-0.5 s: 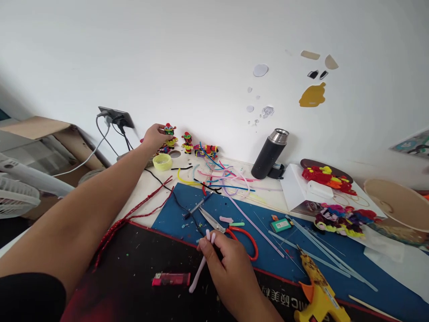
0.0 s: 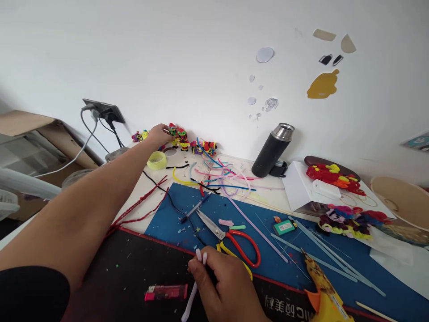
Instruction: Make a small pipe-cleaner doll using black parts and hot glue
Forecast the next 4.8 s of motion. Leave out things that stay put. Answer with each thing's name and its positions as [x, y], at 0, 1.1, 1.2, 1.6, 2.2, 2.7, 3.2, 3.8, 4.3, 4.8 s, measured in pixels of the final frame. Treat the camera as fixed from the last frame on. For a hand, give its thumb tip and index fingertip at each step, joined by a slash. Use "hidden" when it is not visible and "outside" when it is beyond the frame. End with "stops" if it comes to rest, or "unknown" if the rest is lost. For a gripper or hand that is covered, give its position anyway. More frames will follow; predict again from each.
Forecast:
multicolored pipe-cleaner doll: hidden [173, 137] [173, 137] hidden hidden hidden [170, 148] [170, 148] [167, 148] [166, 143]
folded pale lilac pipe cleaner: [194, 284] [191, 287] [191, 287] [190, 290] [189, 292] [187, 296] [186, 296] [186, 297] stops
right hand: [191, 260]/[201, 281] [188, 266]/[196, 284] [187, 267]/[195, 285] [187, 267]/[195, 285] [182, 274]/[192, 285] [181, 277]/[191, 287] [179, 280]/[188, 286] [176, 283]/[187, 287] [174, 286]/[185, 289] [173, 289]/[184, 290]

